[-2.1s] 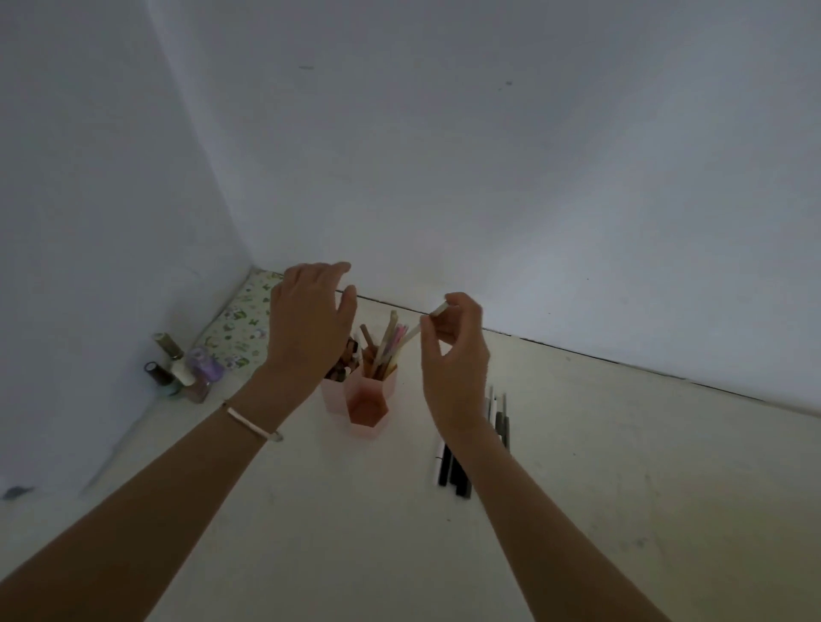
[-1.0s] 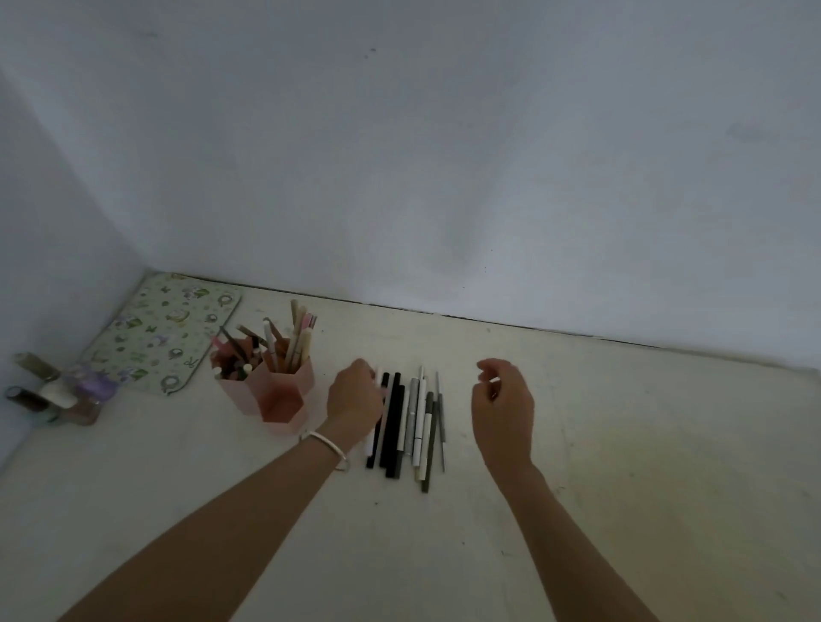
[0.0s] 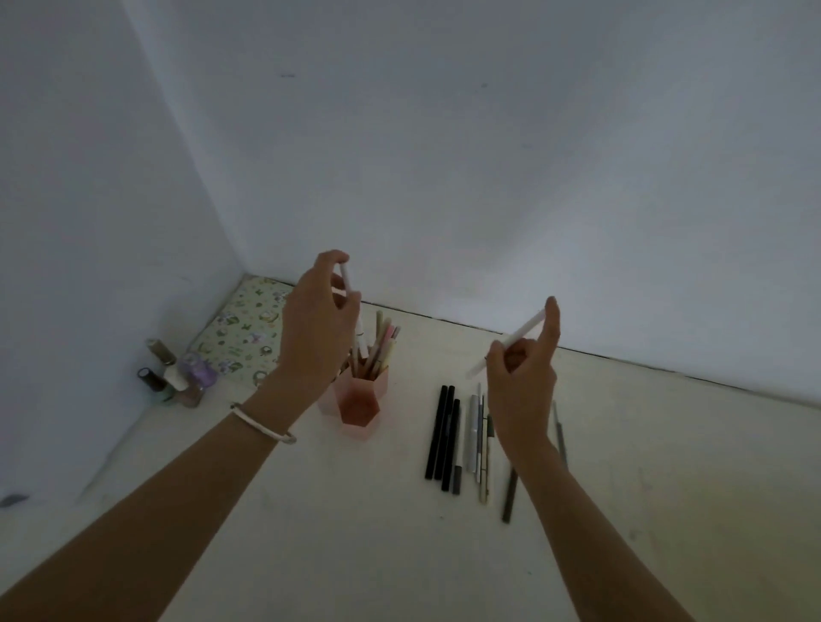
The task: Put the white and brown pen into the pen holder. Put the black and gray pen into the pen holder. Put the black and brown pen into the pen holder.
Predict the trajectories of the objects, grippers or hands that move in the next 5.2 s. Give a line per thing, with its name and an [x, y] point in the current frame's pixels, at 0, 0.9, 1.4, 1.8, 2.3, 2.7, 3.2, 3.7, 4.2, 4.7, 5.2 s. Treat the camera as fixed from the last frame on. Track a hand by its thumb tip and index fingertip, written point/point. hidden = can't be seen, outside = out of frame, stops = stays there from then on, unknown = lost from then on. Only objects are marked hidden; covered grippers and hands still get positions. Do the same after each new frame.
white pen: [509, 342] [384, 354] hidden hidden hidden hidden hidden hidden hidden hidden hidden
black pen: [436, 432] [436, 432] [436, 432] [445, 423] [444, 345] [357, 319] [358, 351] [358, 351] [358, 351] hidden hidden
thin gray pen with silver ends: [561, 442] [561, 442] [561, 442] [561, 442] [618, 422] [460, 319] [385, 350] [377, 368] hidden hidden hidden
black pen: [444, 432] [444, 432] [444, 432] [444, 432] [444, 432] [444, 432] [444, 432] [444, 432] [458, 428] [413, 331] [362, 344]
dark brown pen: [512, 487] [512, 487] [512, 487] [512, 487] [512, 487] [512, 487] [512, 487] [512, 487] [512, 487] [530, 411] [445, 344]
left hand: [357, 288]/[349, 257] [348, 289]/[356, 267] [439, 405]/[434, 409] [446, 411]/[435, 409] [441, 332]/[427, 279] [360, 313]/[354, 271] [334, 302]/[342, 275] [436, 413]/[428, 418] [463, 416]/[450, 424] [416, 325]/[396, 261] [362, 340]/[357, 328]
right hand: [502, 344]/[554, 303] [405, 352]/[402, 319] [624, 392]/[621, 356] [663, 437]/[659, 411] [612, 429]/[627, 395] [460, 309]/[487, 257] [384, 349]/[392, 320] [528, 373]/[529, 336] [568, 441]/[566, 418] [527, 395]/[546, 359] [453, 336]/[475, 300]

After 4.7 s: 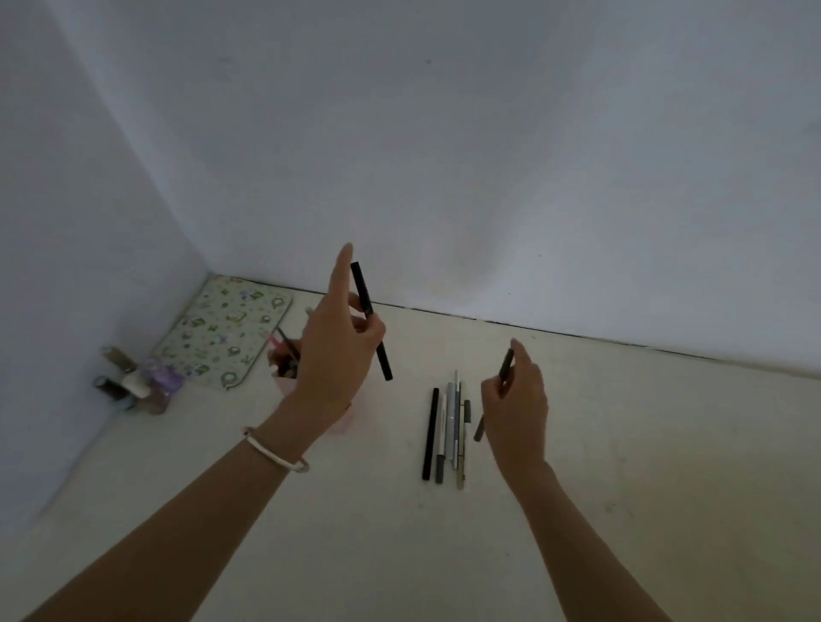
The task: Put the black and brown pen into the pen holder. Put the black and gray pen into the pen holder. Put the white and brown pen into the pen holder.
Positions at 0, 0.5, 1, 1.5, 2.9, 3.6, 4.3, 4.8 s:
black pen: [372, 321] [328, 338] [325, 348] [325, 348] hidden hidden hidden hidden
dark brown pen: [495, 394] [400, 331] [335, 342] hidden hidden hidden hidden hidden
black pen: [430, 433] [430, 433] [430, 433] [430, 433] [324, 324] [327, 345] [327, 345] hidden
beige pen with gray cap: [466, 444] [466, 444] [466, 444] [466, 444] [395, 320] [343, 336] hidden hidden
white pen with dark cap: [441, 439] [441, 439] [441, 439] [441, 439] [441, 439] [441, 439] [441, 439] [450, 424]
left hand: [378, 314]/[352, 250] [326, 333]/[321, 322] [257, 314]/[262, 280] [426, 407]/[421, 411] [327, 324]/[317, 288] [257, 296]/[262, 267] [449, 410]/[433, 412] [451, 405]/[436, 410]
right hand: [497, 379]/[514, 341] [414, 323]/[434, 286] [338, 354]/[338, 338] [515, 342]/[503, 309] [402, 316]/[415, 277] [345, 340]/[348, 314] [537, 366]/[530, 336] [524, 405]/[514, 384]

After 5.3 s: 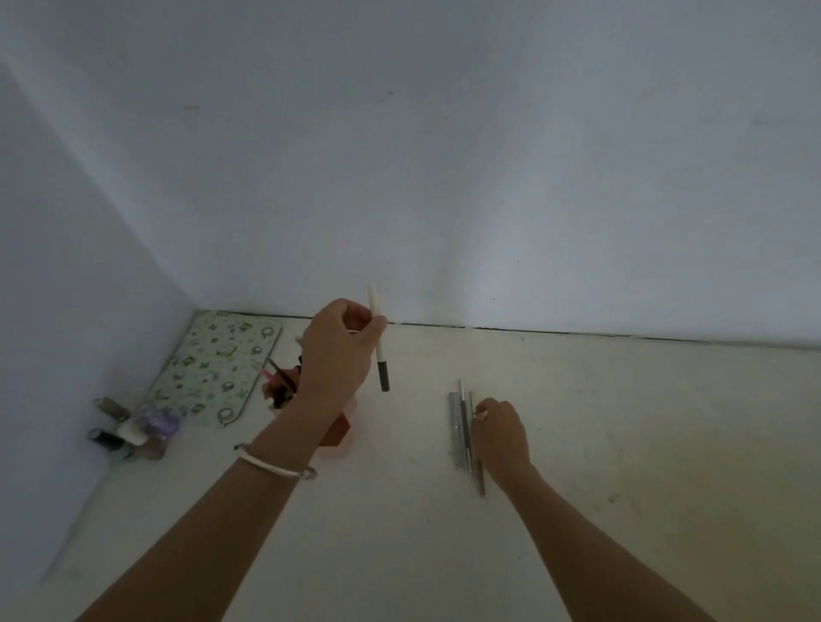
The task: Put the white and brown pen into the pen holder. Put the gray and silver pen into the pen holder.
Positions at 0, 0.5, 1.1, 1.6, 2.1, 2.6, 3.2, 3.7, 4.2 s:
white pen with dark cap: [378, 337] [272, 324] hidden hidden hidden hidden hidden hidden hidden
slim beige-brown pen: [477, 444] [428, 346] [336, 357] hidden hidden hidden hidden hidden hidden
thick light gray pen: [455, 431] [455, 431] [455, 431] [455, 431] [455, 424] [432, 321] [300, 342] [309, 360] hidden
thin silver and gray pen: [464, 428] [464, 428] [464, 428] [464, 428] [464, 428] [464, 428] [405, 345] [357, 361] [347, 358]
left hand: [382, 312]/[370, 320] [297, 309]/[275, 273] [289, 333]/[294, 340] [300, 318]/[312, 313] [461, 428]/[439, 422] [442, 326]/[424, 297] [318, 351]/[298, 305] [316, 360]/[301, 345] [318, 352]/[310, 365]
right hand: [483, 420]/[479, 415] [437, 328]/[451, 281] [350, 346]/[356, 307] [389, 374]/[376, 320] [554, 393]/[539, 365] [488, 398]/[490, 379] [408, 341]/[431, 280] [360, 362]/[387, 315] [354, 361]/[375, 312]

